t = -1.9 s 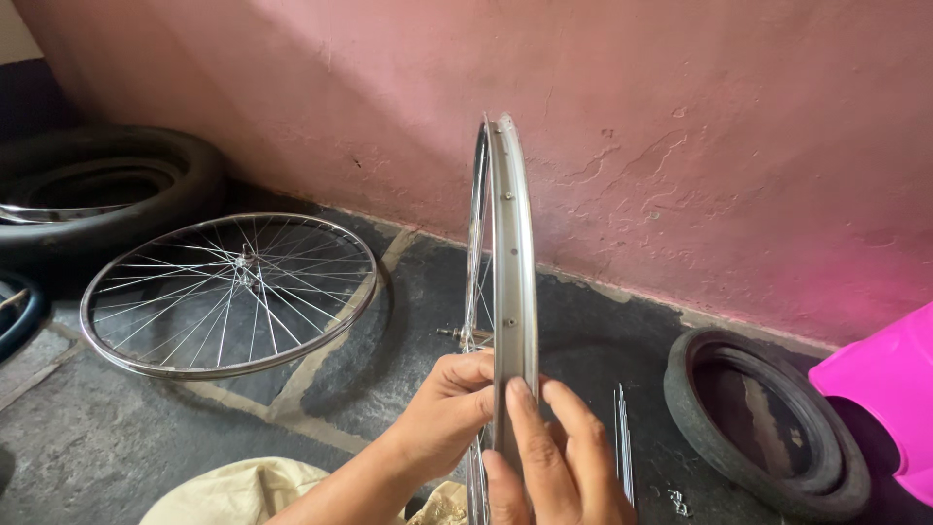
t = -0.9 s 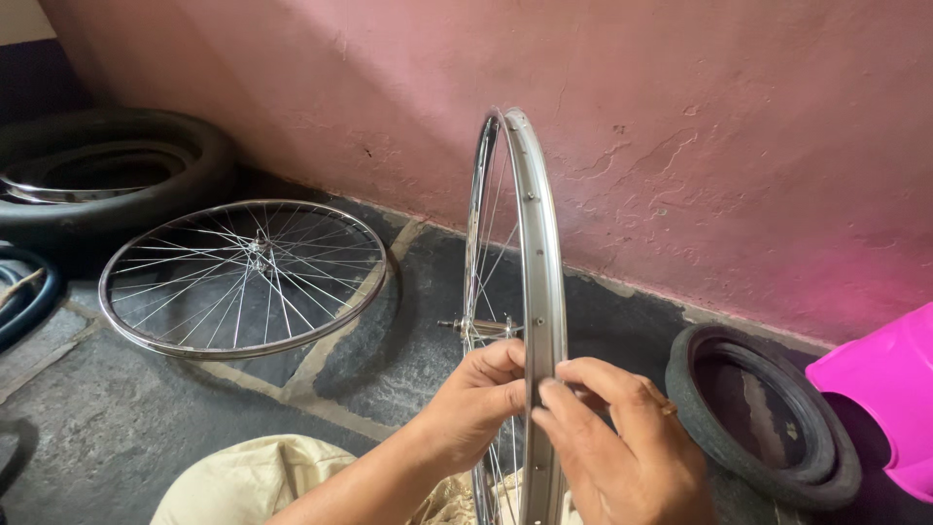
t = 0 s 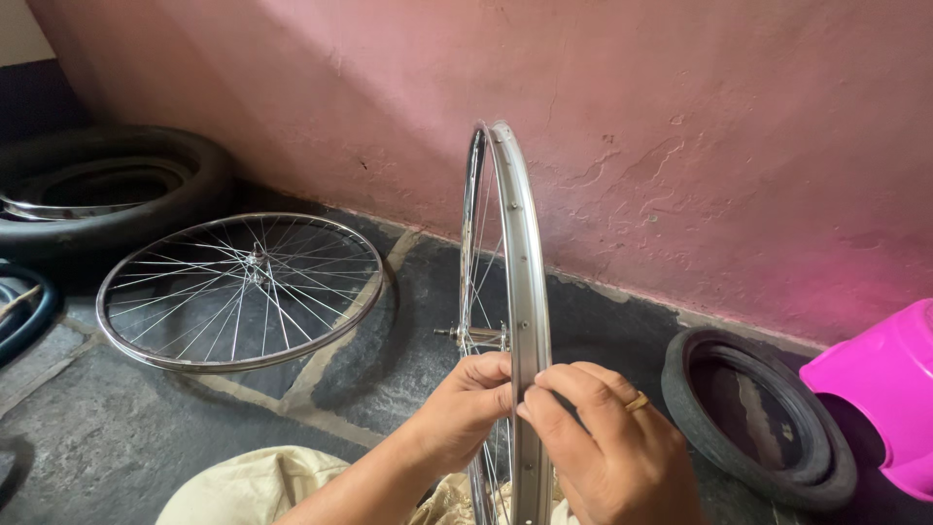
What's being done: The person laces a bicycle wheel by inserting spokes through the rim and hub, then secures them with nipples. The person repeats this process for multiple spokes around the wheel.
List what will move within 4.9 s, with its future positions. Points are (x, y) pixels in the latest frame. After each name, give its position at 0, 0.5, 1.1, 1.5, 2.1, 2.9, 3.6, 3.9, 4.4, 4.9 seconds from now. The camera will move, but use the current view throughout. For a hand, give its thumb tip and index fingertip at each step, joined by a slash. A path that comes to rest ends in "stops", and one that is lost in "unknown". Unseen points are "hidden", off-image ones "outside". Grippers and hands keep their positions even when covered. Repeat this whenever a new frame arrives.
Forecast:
left hand: (522, 392)/(540, 381) (525, 387)/(540, 388) (511, 391)/(525, 390) (495, 390)/(507, 386) (497, 388)/(514, 387) (523, 402)/(533, 405) (527, 402)/(537, 401) (528, 397)/(539, 394) (527, 394)/(539, 389) (533, 390)/(547, 386)
right hand: (541, 419)/(537, 395) (575, 415)/(572, 392) (525, 407)/(523, 385) (523, 395)/(529, 369) (534, 399)/(533, 372) (528, 411)/(531, 389) (577, 412)/(588, 389) (557, 420)/(555, 392) (542, 411)/(541, 387) (542, 411)/(545, 384)

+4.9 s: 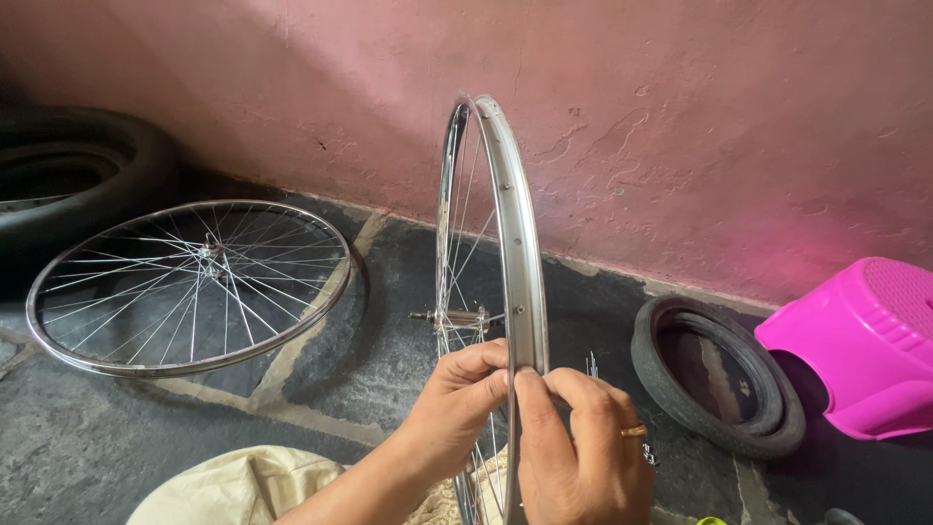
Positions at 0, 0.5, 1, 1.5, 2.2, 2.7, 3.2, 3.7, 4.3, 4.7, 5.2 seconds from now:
partly laced silver bicycle wheel: (488, 315) (493, 311) (476, 301) (467, 301) (475, 286) (478, 277) (481, 275) (477, 283) stops
left hand: (512, 376)/(526, 370) (515, 369)/(527, 368) (504, 367)/(515, 367) (494, 379)/(506, 373) (510, 361)/(531, 369) (487, 384)/(503, 380) (490, 377)/(513, 369) (494, 383)/(514, 379) (497, 379)/(520, 374) (499, 371)/(519, 376) (509, 366)/(524, 380)
right hand: (523, 398)/(526, 373) (527, 380)/(529, 362) (513, 400)/(507, 379) (505, 397)/(496, 381) (522, 398)/(515, 371) (505, 375)/(503, 369) (507, 382)/(507, 372) (507, 397)/(508, 380) (516, 390)/(510, 383) (511, 391)/(508, 382) (507, 435)/(508, 400)

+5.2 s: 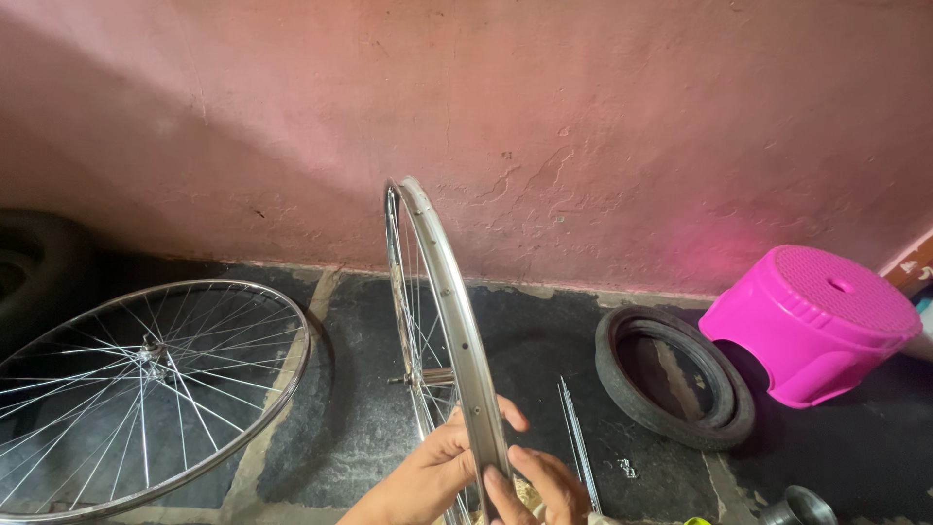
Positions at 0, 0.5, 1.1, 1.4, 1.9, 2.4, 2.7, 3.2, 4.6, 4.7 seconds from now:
partly laced silver bicycle wheel: (448, 369) (447, 367) (447, 357) (427, 354) (404, 376) (394, 387) (380, 375) (396, 367) (327, 350) (323, 348)
left hand: (491, 460)/(507, 466) (484, 443)/(487, 449) (447, 420)/(469, 398) (453, 451)/(397, 366) (394, 456)/(366, 363) outside/(309, 513) outside (337, 520)/(281, 431) (178, 489)/(156, 373) (172, 489)/(151, 370)
right hand: (499, 511)/(495, 478) (533, 474)/(492, 443) (468, 499)/(478, 444) (415, 489)/(399, 446) outside outside outside (545, 422)/(551, 408) (567, 418)/(572, 424) (568, 407)/(571, 406)

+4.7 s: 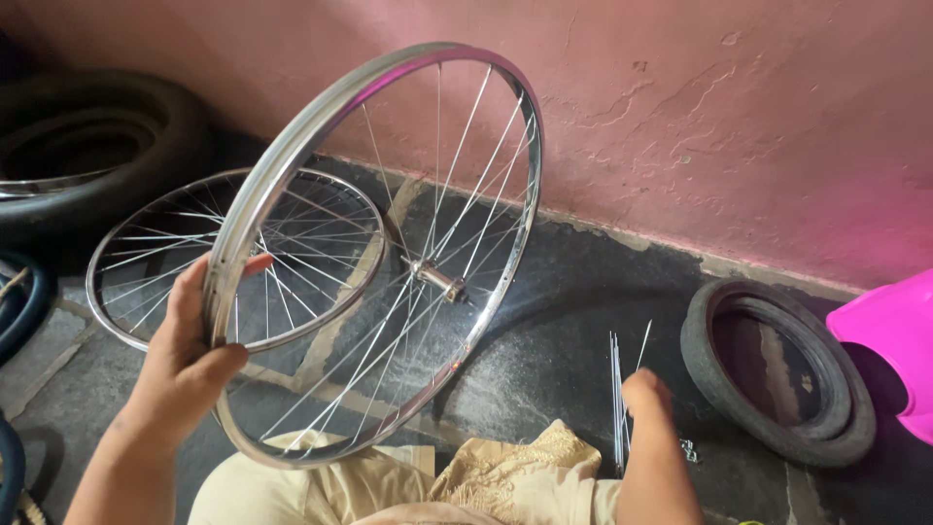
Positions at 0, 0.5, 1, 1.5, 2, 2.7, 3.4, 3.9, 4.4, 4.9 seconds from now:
partly laced silver bicycle wheel: (391, 260) (392, 259) (390, 260) (395, 263) (404, 268) (406, 283) (412, 289) (445, 302) (429, 295) (419, 293)
thin metal spoke: (639, 365) (528, 326) (542, 349) (538, 346) (531, 335) (506, 310) (486, 303) (364, 283) (346, 272) hidden
left hand: (239, 363)/(225, 248) (238, 359)/(222, 242) (238, 362)/(225, 241) (245, 365)/(230, 245) (256, 368)/(239, 253) (282, 402)/(270, 304) (390, 290)/(397, 288) (305, 256)/(315, 253) (343, 244)/(320, 232) (405, 246)/(401, 210)
right hand: (638, 372)/(641, 372) (539, 361)/(532, 345) (555, 357)/(538, 342) (550, 352)/(531, 337) (549, 342)/(537, 334) (504, 299)/(502, 296) (452, 308)/(474, 280) (462, 314)/(484, 285) (448, 315)/(469, 284) (442, 314)/(464, 282)

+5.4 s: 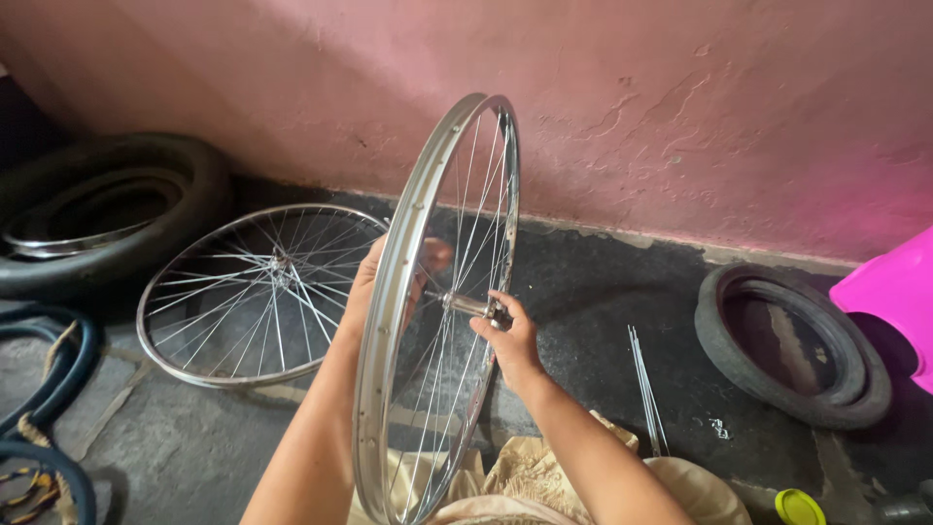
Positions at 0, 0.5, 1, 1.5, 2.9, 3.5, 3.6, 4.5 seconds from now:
partly laced silver bicycle wheel: (442, 303) (449, 299) (437, 303) (444, 290) (474, 256) (544, 283) (546, 287) (557, 317)
left hand: (416, 255)/(425, 232) (376, 406)/(409, 380) (409, 467)/(396, 414) (398, 430)/(397, 423) (416, 352)/(420, 338) (595, 385)/(592, 361) (615, 399)/(612, 377) (631, 436)/(632, 432)
right hand: (471, 321)/(487, 290) (488, 312)/(482, 299) (492, 319)/(480, 311) (604, 351)/(597, 326) (733, 410)/(738, 409) (542, 499)/(544, 485) (545, 500)/(546, 487) outside

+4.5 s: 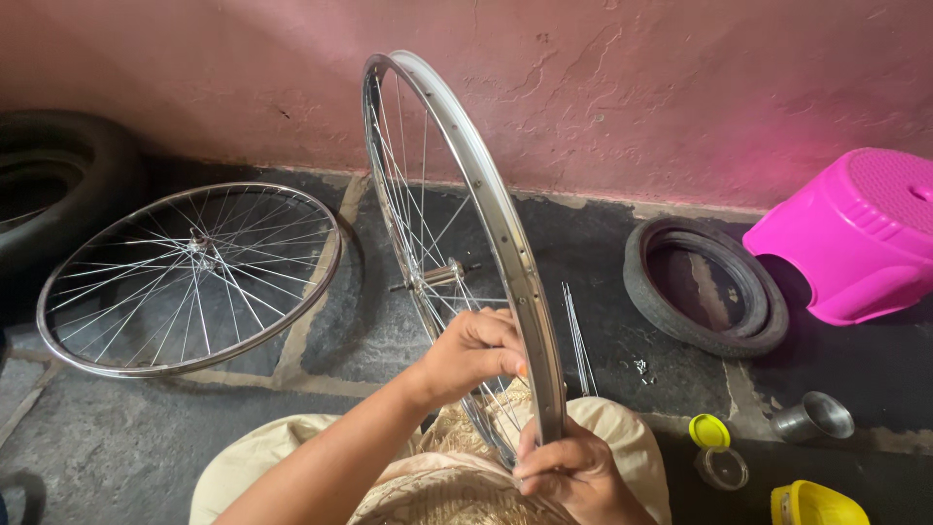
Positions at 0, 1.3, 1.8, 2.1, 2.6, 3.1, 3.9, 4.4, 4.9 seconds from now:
left hand: (526, 371)/(528, 368) (522, 349)/(528, 354) (522, 348)/(528, 354) (523, 348)/(526, 355) (523, 352)/(536, 355) (523, 353)/(532, 359) (517, 352)/(529, 360) (495, 320)/(490, 298) (518, 303)/(519, 299)
right hand: (525, 490)/(523, 475) (542, 365)/(542, 347) (542, 362)/(545, 343) (541, 365)/(537, 350) (543, 379)/(534, 356) (547, 400)/(569, 361) (548, 412)/(573, 365) (560, 408)/(575, 366) (561, 413)/(570, 375)

